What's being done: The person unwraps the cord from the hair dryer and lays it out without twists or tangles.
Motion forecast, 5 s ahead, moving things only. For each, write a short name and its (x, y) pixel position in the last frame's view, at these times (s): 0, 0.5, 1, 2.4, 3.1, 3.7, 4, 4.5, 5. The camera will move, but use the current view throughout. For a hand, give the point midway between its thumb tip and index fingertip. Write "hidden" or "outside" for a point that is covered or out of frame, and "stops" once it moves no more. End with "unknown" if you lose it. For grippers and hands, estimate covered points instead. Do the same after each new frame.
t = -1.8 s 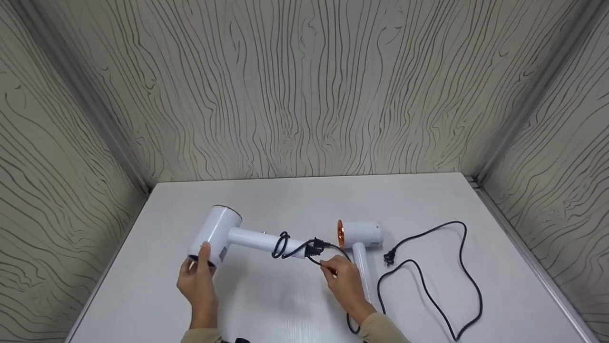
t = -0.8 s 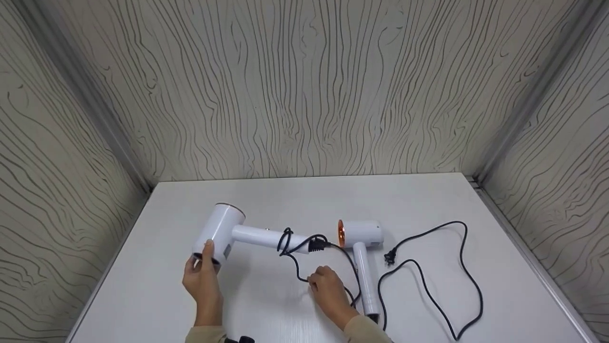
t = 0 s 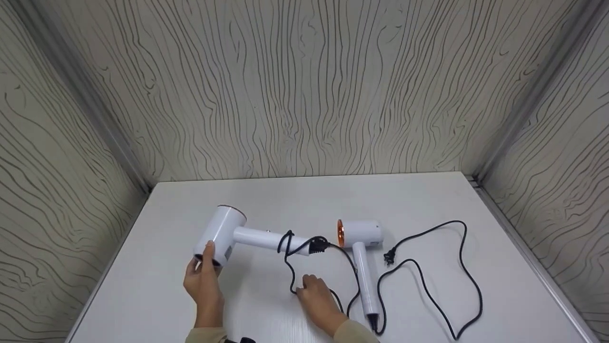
black power cord: (297, 291) (296, 294) (297, 302) (288, 282) (288, 283) (290, 281) (292, 278) (305, 268) (317, 258)
right hand: (309, 299) (306, 302) (307, 307) (293, 288) (290, 294) (294, 295) (296, 291) (310, 279) (322, 269)

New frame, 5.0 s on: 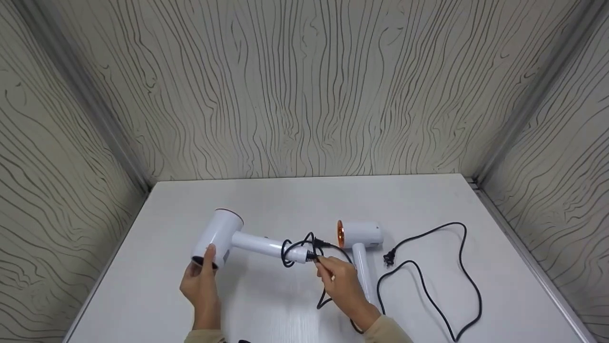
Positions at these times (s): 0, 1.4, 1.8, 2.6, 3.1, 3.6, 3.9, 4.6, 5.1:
black power cord: (317, 259) (321, 264) (318, 269) (310, 278) (304, 285) (304, 286) (307, 284) (303, 282) (301, 290)
right hand: (322, 270) (329, 275) (325, 281) (318, 289) (317, 296) (316, 298) (320, 298) (312, 295) (308, 300)

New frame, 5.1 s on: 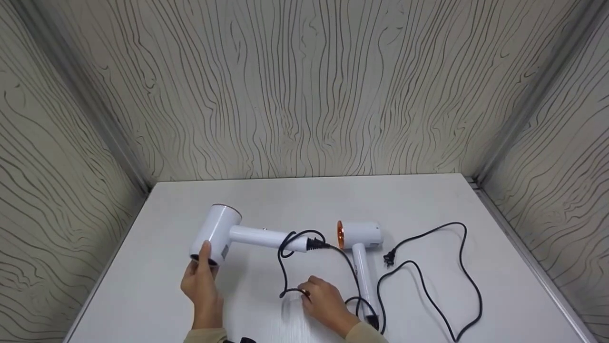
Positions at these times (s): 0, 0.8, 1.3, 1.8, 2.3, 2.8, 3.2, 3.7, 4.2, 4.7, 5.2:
white hair dryer: (234, 233) (236, 234) (239, 234) (245, 229) (250, 229) (246, 232) (245, 236) (244, 239) (243, 241) (241, 241) (238, 240)
black power cord: (301, 291) (298, 292) (292, 292) (286, 287) (287, 289) (287, 294) (291, 289) (310, 268) (323, 259) (329, 261) (331, 261)
left hand: (211, 254) (213, 254) (215, 253) (224, 248) (228, 249) (224, 251) (224, 254) (221, 256) (219, 257) (217, 257) (213, 257)
right hand: (308, 300) (304, 299) (291, 305) (285, 304) (285, 302) (289, 309) (294, 304) (312, 283) (326, 269) (336, 265) (341, 260)

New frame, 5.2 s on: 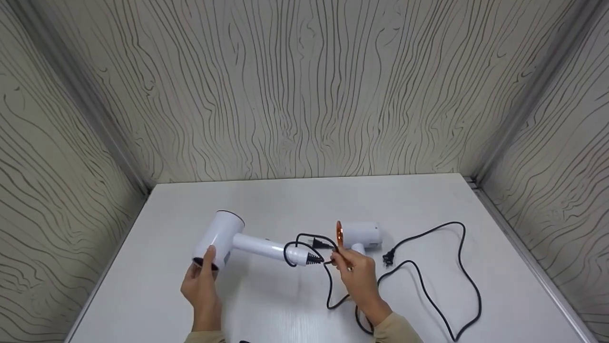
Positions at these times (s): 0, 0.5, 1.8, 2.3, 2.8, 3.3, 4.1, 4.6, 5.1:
black power cord: (330, 261) (331, 261) (313, 273) (305, 287) (300, 298) (300, 296) (302, 292) (299, 291) (295, 289)
right hand: (340, 259) (339, 260) (322, 283) (314, 297) (311, 303) (311, 303) (311, 304) (306, 299) (297, 298)

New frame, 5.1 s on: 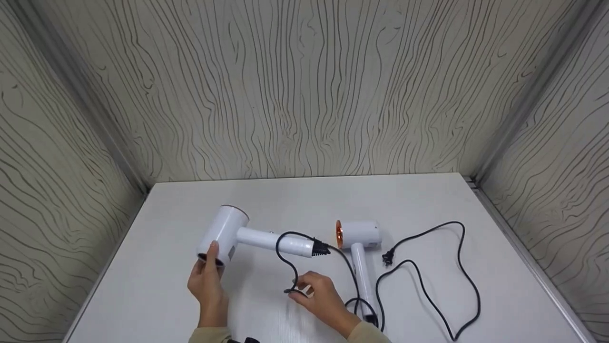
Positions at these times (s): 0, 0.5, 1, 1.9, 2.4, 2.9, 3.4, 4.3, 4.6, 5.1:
white hair dryer: (242, 235) (242, 236) (241, 239) (239, 240) (238, 241) (236, 245) (243, 252) stops
black power cord: (295, 289) (295, 285) (297, 282) (322, 271) (331, 269) (336, 267) (336, 268) (324, 278) (320, 285) (313, 292)
left hand: (218, 254) (220, 255) (218, 257) (215, 255) (213, 252) (211, 253) (216, 252) (223, 242) (228, 238) (234, 237)
right hand: (297, 297) (295, 299) (297, 295) (326, 277) (341, 272) (351, 268) (355, 267) (336, 287) (330, 292) (318, 302)

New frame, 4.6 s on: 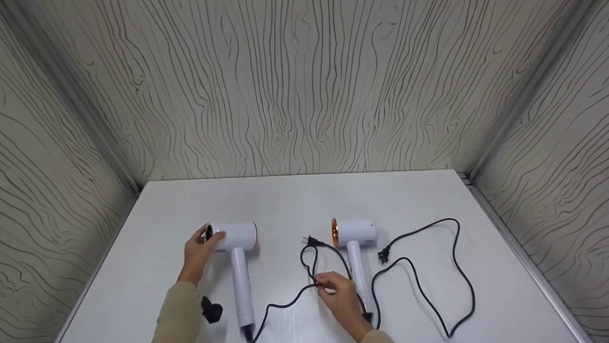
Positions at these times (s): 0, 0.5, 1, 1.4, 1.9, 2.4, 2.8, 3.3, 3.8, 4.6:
black power cord: (316, 284) (309, 291) (303, 295) (301, 296) (298, 299) (294, 303) (294, 302) (293, 299) (292, 298) (285, 286)
left hand: (223, 237) (229, 236) (230, 234) (229, 234) (224, 237) (219, 240) (221, 237) (221, 240) (221, 252) (274, 298)
right hand: (326, 290) (314, 300) (309, 306) (306, 307) (303, 312) (300, 319) (301, 319) (300, 315) (301, 312) (295, 299)

